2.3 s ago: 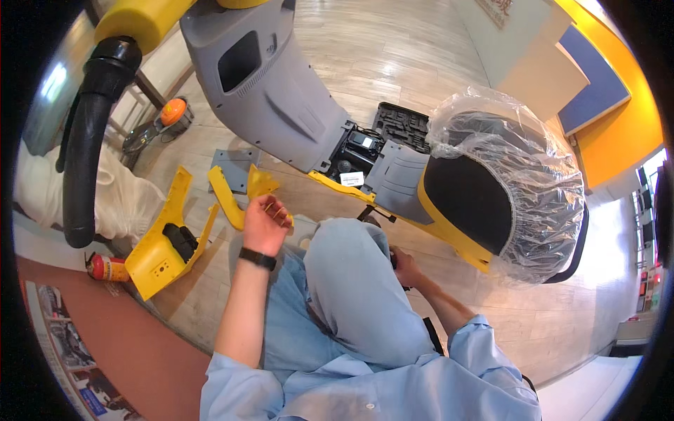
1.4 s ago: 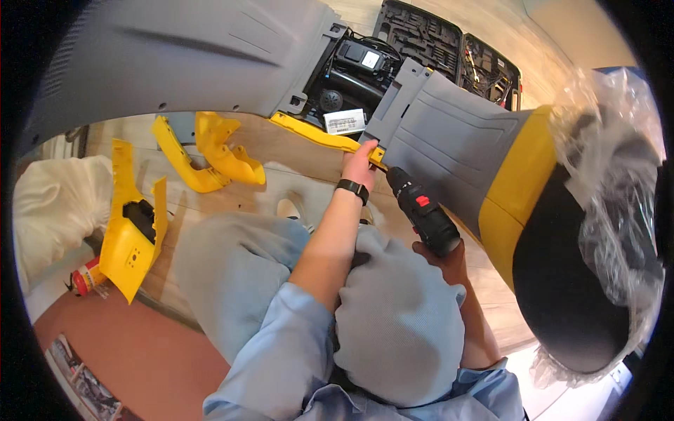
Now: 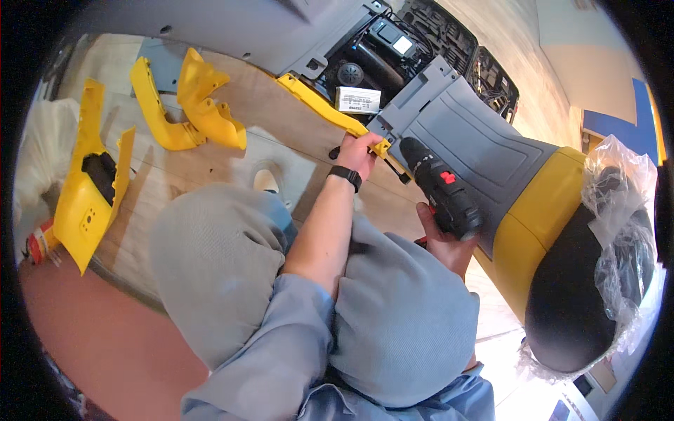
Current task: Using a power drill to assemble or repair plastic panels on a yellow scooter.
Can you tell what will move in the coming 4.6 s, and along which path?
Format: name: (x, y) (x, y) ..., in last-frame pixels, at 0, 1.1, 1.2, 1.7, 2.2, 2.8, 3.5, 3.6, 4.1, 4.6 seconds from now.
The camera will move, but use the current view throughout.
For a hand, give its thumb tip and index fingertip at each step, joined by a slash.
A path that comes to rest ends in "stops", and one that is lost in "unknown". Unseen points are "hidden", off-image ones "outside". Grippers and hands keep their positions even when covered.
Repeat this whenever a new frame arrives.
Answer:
black cordless power drill: (442, 189) (440, 178) (437, 177) (441, 173) (437, 167) (440, 168) (450, 171) (449, 173) (461, 176) (451, 189)
left hand: (378, 135)/(371, 128) (386, 132)/(377, 122) (382, 134)/(373, 124) (387, 133)/(377, 122) (389, 133)/(378, 122) (392, 134)/(380, 123) (394, 136)/(382, 118) (395, 137)/(384, 118) (385, 138)/(363, 123) (390, 136)/(393, 133)
right hand: (424, 208)/(433, 200) (421, 196)/(437, 185) (421, 195)/(437, 185) (426, 197)/(438, 185) (428, 198)/(436, 181) (430, 195)/(440, 180) (436, 199)/(441, 186) (437, 200)/(443, 187) (436, 203)/(450, 192) (432, 212)/(448, 201)

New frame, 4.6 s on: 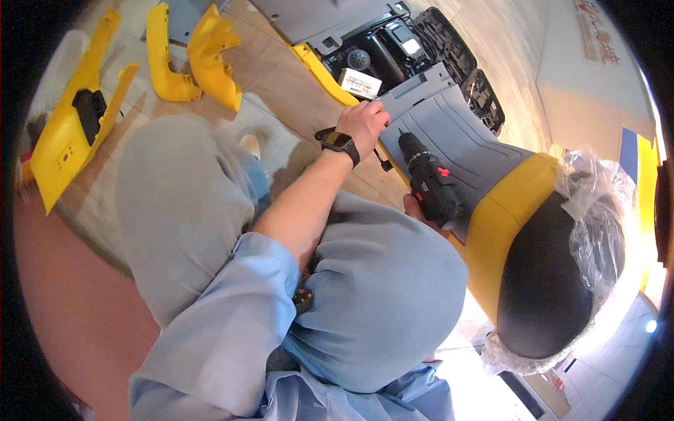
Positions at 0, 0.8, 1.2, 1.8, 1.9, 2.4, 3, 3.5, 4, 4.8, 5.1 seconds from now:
black cordless power drill: (431, 181) (427, 186) (423, 185) (407, 177) (407, 177) (402, 172) (404, 173) (403, 173) (398, 171) (403, 177) (389, 174)
left hand: (381, 125)/(384, 123) (382, 125)/(376, 119) (376, 126)/(374, 120) (364, 123)/(375, 118) (365, 121)/(373, 117) (372, 119)/(361, 114) (375, 122)/(356, 120) (373, 118)/(376, 116) (359, 98)/(353, 93) (339, 110)/(333, 120) (338, 113)/(332, 121)
right hand: (410, 200)/(426, 193) (400, 200)/(415, 194) (400, 199)/(412, 194) (388, 193)/(399, 190) (388, 193)/(398, 190) (386, 189)/(396, 189) (386, 189)/(398, 186) (389, 189)/(399, 187) (383, 187)/(392, 185) (386, 192)/(394, 192) (374, 190)/(380, 194)

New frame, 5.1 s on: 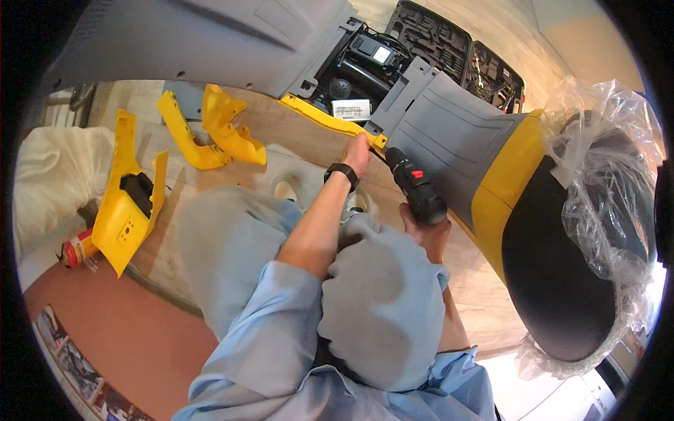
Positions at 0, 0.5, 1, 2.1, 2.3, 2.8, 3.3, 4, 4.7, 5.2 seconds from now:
black cordless power drill: (416, 185) (437, 186) (440, 186) (439, 184) (438, 183) (436, 180) (436, 170) (436, 169) (437, 170) (429, 160)
left hand: (361, 139)/(359, 148) (377, 153)/(383, 155) (380, 134)/(380, 138) (395, 138)/(405, 142) (395, 138)/(405, 142) (396, 141)/(407, 143) (378, 140)/(388, 147) (399, 143)/(390, 143) (392, 139)/(390, 141) (384, 140)/(387, 143)
right hand: (403, 205)/(413, 206) (422, 203)/(434, 197) (422, 200)/(436, 193) (422, 206)/(438, 194) (424, 205)/(437, 195) (423, 201)/(436, 191) (426, 194)/(435, 183) (428, 196)/(435, 176) (427, 197)/(438, 176) (426, 184)/(435, 172)

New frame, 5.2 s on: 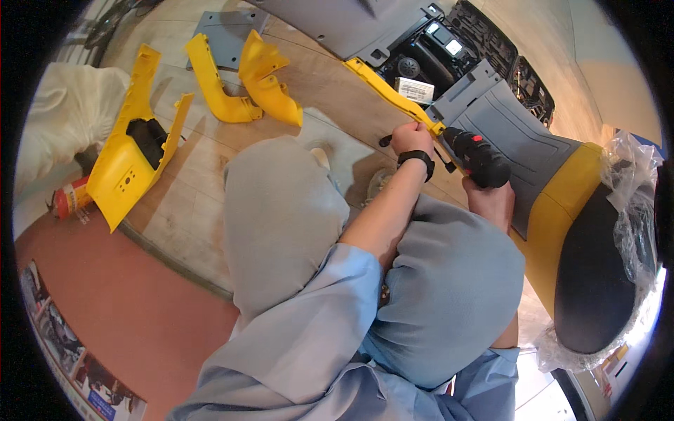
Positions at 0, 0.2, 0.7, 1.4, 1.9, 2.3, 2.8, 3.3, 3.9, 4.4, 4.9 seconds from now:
black cordless power drill: (476, 156) (479, 158) (472, 142) (478, 146) (477, 150) (478, 148) (480, 152) (511, 147) (589, 193) (585, 191) (573, 229)
left hand: (420, 126)/(422, 130) (424, 127)/(425, 131) (419, 124)/(421, 129) (424, 126)/(423, 130) (422, 125)/(423, 127) (422, 125)/(424, 128) (429, 125)/(429, 131) (425, 128)/(428, 134) (436, 63)/(430, 65) (555, 33)/(568, 61) (658, 211)/(617, 139)
right hand: (471, 178)/(478, 168) (473, 178)/(480, 167) (470, 165)/(478, 157) (466, 173)/(467, 167) (467, 171)/(481, 155) (469, 171)/(483, 157) (477, 183)/(484, 176) (479, 167)/(487, 160) (554, 207)/(595, 185) (569, 210)/(607, 194) (545, 218)/(615, 226)

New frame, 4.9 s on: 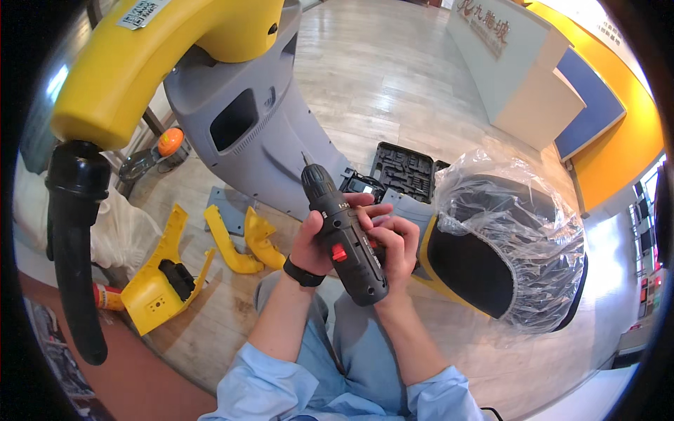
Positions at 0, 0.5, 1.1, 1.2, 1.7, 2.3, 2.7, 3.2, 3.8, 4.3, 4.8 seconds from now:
black cordless power drill: (344, 235) (348, 237) (353, 232) (353, 232) (353, 231) (342, 230) (342, 235) (340, 243) (333, 239) stops
left hand: (303, 214)/(367, 194) (302, 215)/(365, 200) (316, 210)/(368, 203) (315, 210)/(366, 203) (311, 210)/(366, 203) (300, 212)/(356, 201) (301, 213)/(357, 204) (299, 221)/(349, 216) (293, 210)/(339, 208) (291, 212)/(344, 208) (291, 212)/(341, 213)
right hand: (359, 243)/(376, 222) (366, 242)/(374, 232) (365, 238)/(372, 221) (365, 237)/(373, 217) (361, 239)/(373, 217) (357, 239)/(372, 233) (357, 244)/(371, 228) (354, 248)/(366, 225) (350, 250)/(354, 227) (349, 251)/(355, 225) (344, 255)/(349, 220)

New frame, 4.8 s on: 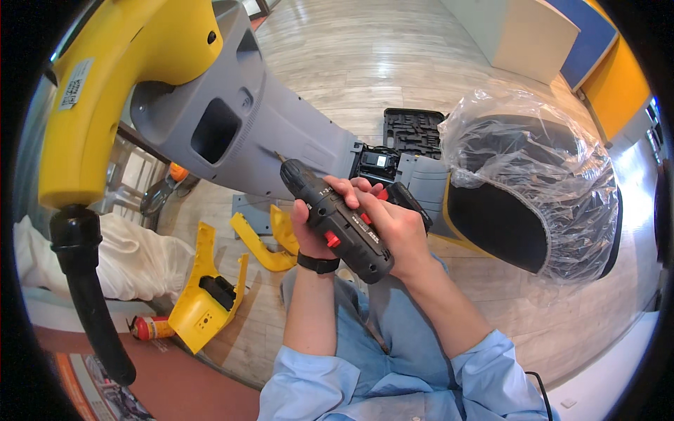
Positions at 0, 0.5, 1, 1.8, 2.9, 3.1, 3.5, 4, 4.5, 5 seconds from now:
black cordless power drill: (338, 221) (341, 219) (363, 196) (375, 195) (372, 194) (372, 194) (370, 197) (365, 196) (376, 192) (369, 196)
left hand: (291, 203)/(342, 192) (294, 200)/(348, 189) (340, 208)/(359, 154) (378, 229)/(368, 150) (378, 225)/(377, 156) (378, 224)/(377, 158) (371, 222)/(381, 164) (347, 201)/(374, 167) (361, 203)/(383, 166) (364, 213)/(378, 164)
right hand: (360, 233)/(355, 196) (362, 234)/(356, 195) (369, 217)/(374, 180) (377, 208)/(386, 187) (380, 206)/(384, 191) (380, 207)/(384, 192) (376, 206)/(382, 190) (381, 208)/(388, 183) (379, 204)/(387, 187) (377, 206)/(383, 188)

